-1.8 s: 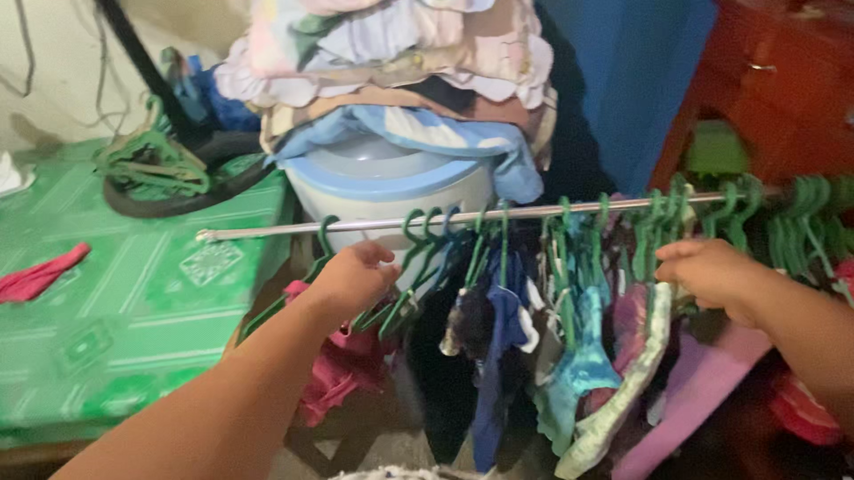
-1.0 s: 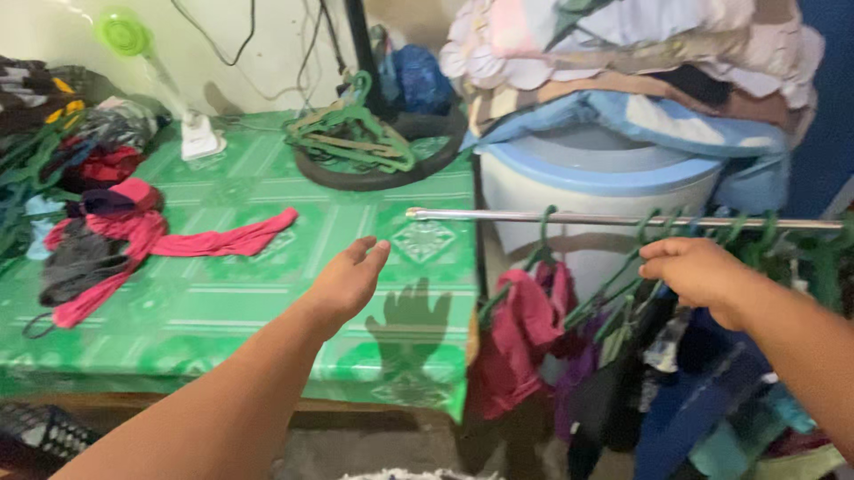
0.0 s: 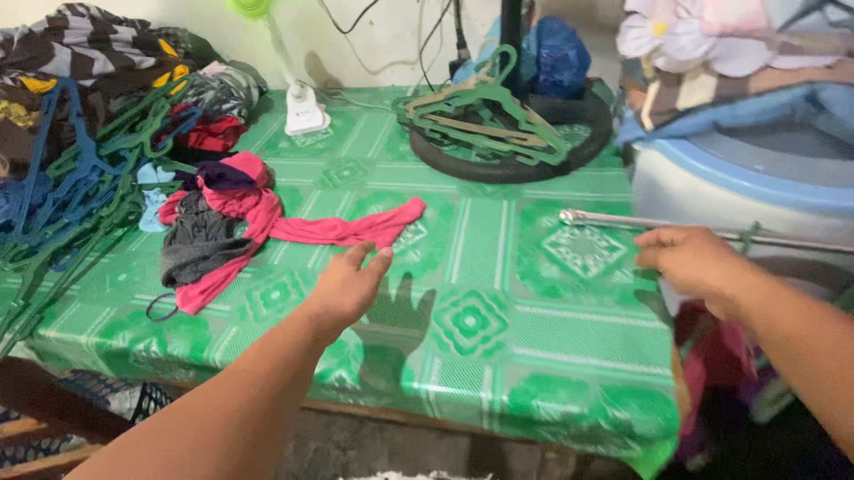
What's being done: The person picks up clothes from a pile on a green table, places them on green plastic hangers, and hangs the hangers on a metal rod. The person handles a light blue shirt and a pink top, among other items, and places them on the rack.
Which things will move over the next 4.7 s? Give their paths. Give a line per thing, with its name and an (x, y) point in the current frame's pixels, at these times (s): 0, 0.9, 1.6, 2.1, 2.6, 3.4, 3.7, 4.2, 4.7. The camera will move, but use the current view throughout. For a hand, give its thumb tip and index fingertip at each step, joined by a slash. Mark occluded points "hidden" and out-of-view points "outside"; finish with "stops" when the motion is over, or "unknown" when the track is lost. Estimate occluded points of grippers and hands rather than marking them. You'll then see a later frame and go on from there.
light blue shorts: (155, 195) (155, 195) (155, 195) (155, 195) (158, 184) (151, 157) (196, 180) (210, 171) (296, 179)
tangled bunch of blue and green hangers: (77, 187) (77, 187) (77, 187) (77, 187) (77, 187) (83, 172) (99, 196) (99, 190) (116, 192)
left hand: (387, 252)/(370, 244) (310, 233)/(284, 213) (228, 247)/(227, 251) (220, 247)/(214, 255) (237, 203)/(227, 203) (270, 169)/(282, 162) (260, 171)/(272, 161) (218, 219)/(222, 207) (205, 220)/(216, 202)
right hand: (638, 260)/(633, 248) (516, 202)/(518, 195) (410, 188)/(419, 186) (398, 194)/(408, 195) (362, 188)/(371, 192) (282, 181)/(283, 172) (294, 175)/(296, 183) (314, 138)/(317, 136) (411, 108)/(410, 106)

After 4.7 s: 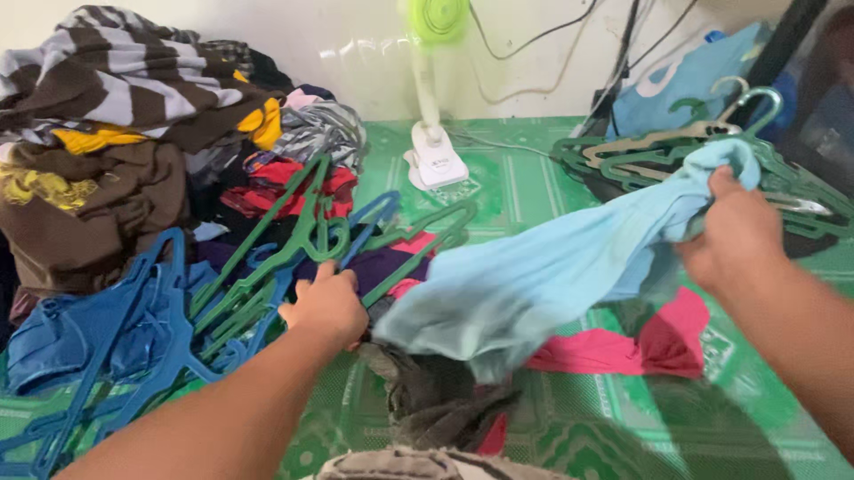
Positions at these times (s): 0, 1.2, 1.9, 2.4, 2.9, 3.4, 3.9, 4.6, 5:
light blue shorts: (547, 276) (799, 326) (777, 307) (708, 318) (687, 323) (694, 318) (696, 322) (654, 320) (674, 315)
green plastic hanger: (758, 167) (758, 167) (758, 167) (758, 167) (758, 167) (699, 181) (720, 182) (695, 200) (702, 203)
tangled bunch of blue and green hangers: (240, 307) (305, 279) stops
left hand: (355, 325)/(355, 290) (590, 272)/(567, 264) (522, 202)/(520, 202) (534, 226)/(530, 230) (547, 246)/(534, 247) (542, 250)/(536, 254) (539, 249)/(538, 257) (506, 217)/(507, 232) (526, 199)/(527, 227)
right hand: (720, 166)/(703, 161) outside outside outside/(836, 295) (795, 269)/(795, 251) (769, 275)/(773, 256) (801, 240)/(791, 236) (831, 255)/(816, 252) (829, 266)/(815, 264)

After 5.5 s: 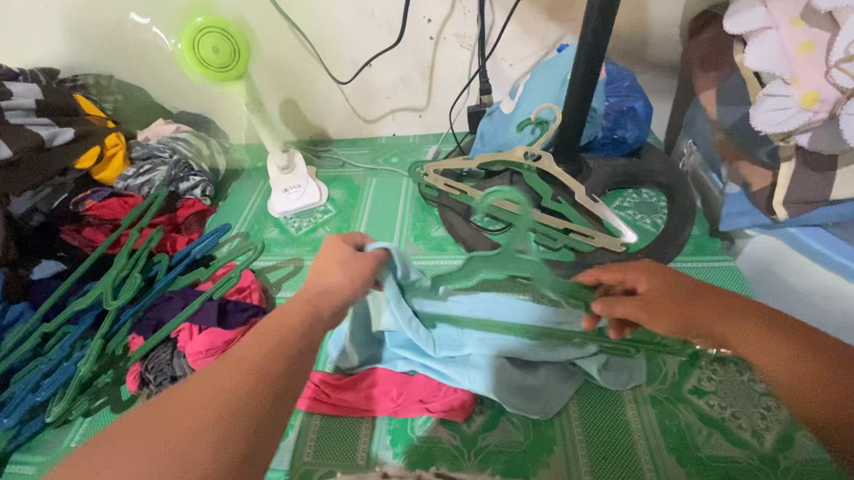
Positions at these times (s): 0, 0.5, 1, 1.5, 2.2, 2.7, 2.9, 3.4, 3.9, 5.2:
light blue shorts: (478, 344) (489, 341) (485, 324) (482, 332) (483, 333) (483, 341) (485, 339) (497, 341) (500, 333) (529, 334)
green plastic hanger: (510, 277) (491, 239) (487, 219) (507, 228) (518, 231) (514, 234) (500, 233) (487, 236) (487, 234) (539, 244)
left hand: (386, 255)/(387, 262) (408, 226)/(402, 238) (402, 224)/(392, 201) (419, 240)/(410, 222) (426, 244)/(421, 239) (427, 252)/(425, 250) (411, 259)/(408, 245) (395, 279)/(392, 267) (393, 279)/(392, 265) (430, 272)/(426, 255)
right hand: (590, 305)/(573, 292) (558, 272)/(564, 293) (569, 256)/(574, 276) (586, 266)/(577, 270) (599, 259)/(592, 255) (589, 263)/(594, 267) (601, 264)/(613, 242) (599, 349)/(598, 340) (627, 287)/(622, 274) (644, 253)/(648, 249)

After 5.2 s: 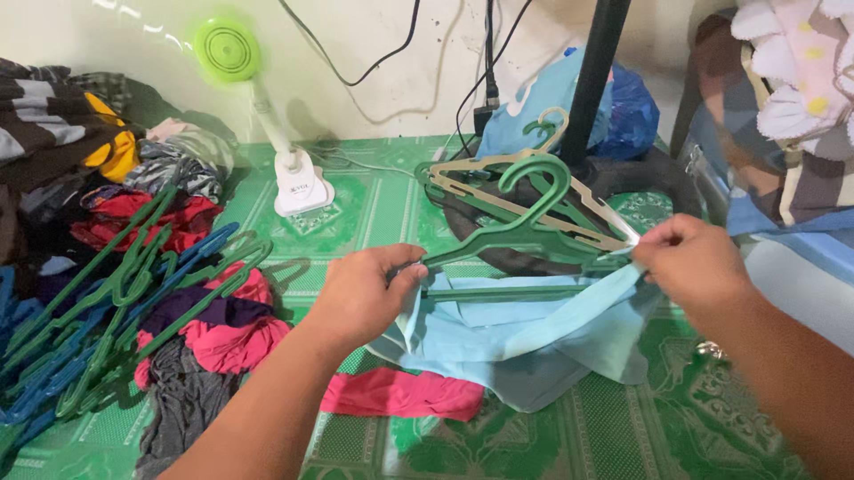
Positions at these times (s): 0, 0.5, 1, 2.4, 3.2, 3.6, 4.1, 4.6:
light blue shorts: (520, 333) (526, 333) (514, 322) (516, 320) (539, 311) (513, 320) (519, 315) (516, 323)
green plastic hanger: (523, 244) (519, 226) (512, 228) (509, 222) (522, 250) (519, 234) (511, 228) (525, 234)
right hand: (635, 254)/(639, 249) (615, 223)/(618, 219) (637, 228)/(634, 226) (606, 219)/(609, 226) (674, 148)/(662, 158) (587, 226)/(590, 237) (623, 215)/(632, 212) (601, 230)/(612, 222)

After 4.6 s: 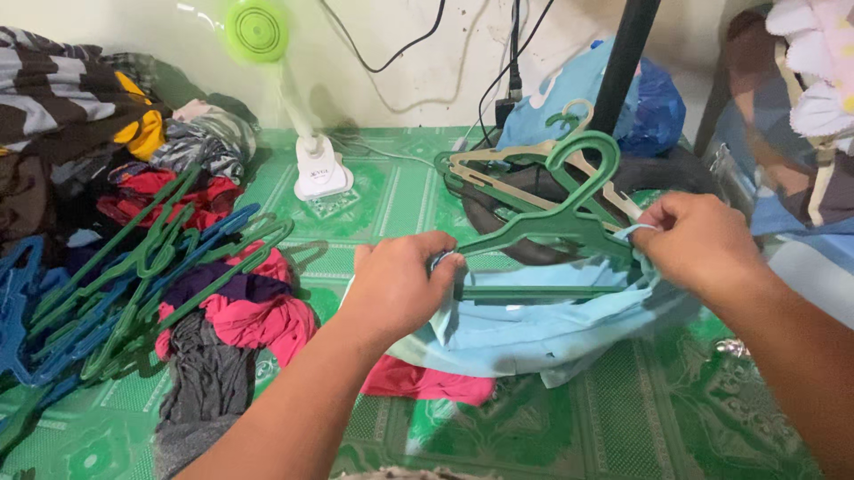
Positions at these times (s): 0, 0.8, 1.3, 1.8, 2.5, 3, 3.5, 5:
light blue shorts: (540, 324) (543, 333) (538, 330) (534, 332) (538, 321) (558, 325) (600, 339) (701, 468)
green plastic hanger: (554, 235) (553, 243) (551, 239) (553, 241) (552, 223) (579, 218) (639, 238) (781, 289)
left hand: (458, 262)/(451, 256) (460, 268)/(454, 262) (459, 265)/(454, 258) (465, 268)/(459, 264) (456, 253)/(451, 246) (478, 253)/(471, 245) (532, 264)/(522, 251) (602, 284)/(593, 266)
right hand: (633, 234)/(645, 226) (610, 239)/(620, 240) (601, 218)/(607, 229) (590, 217)/(595, 221) (634, 228)/(638, 227) (671, 232)/(675, 228) (742, 256)/(741, 252) outside

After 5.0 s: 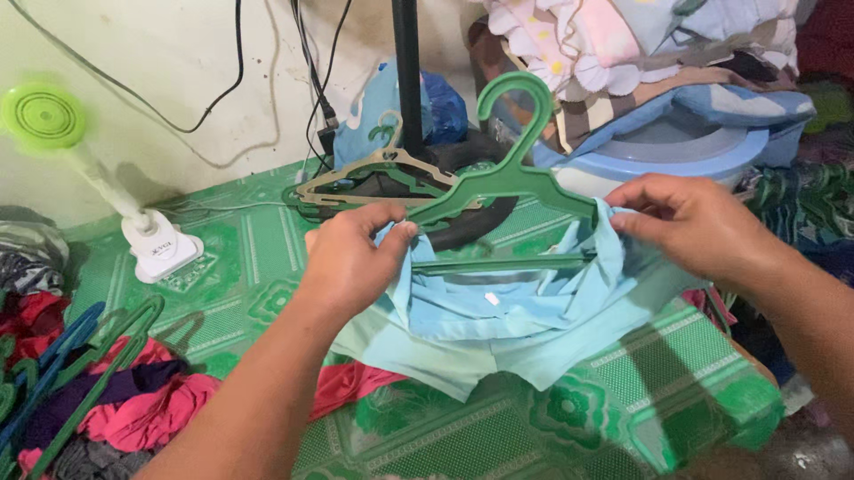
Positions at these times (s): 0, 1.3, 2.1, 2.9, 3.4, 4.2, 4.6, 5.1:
light blue shorts: (507, 320) (629, 269) (681, 254) (795, 249) outside outside outside outside
green plastic hanger: (507, 197) (636, 148) (674, 142) (803, 134) outside outside outside outside
left hand: (412, 228)/(407, 220) (543, 182)/(528, 182) (594, 174)/(572, 171) (699, 158)/(676, 159) (777, 157)/(751, 153) outside outside outside/(846, 161)
right hand: (616, 222)/(608, 210) (740, 149)/(737, 155) (770, 163)/(757, 162) outside outside outside outside outside

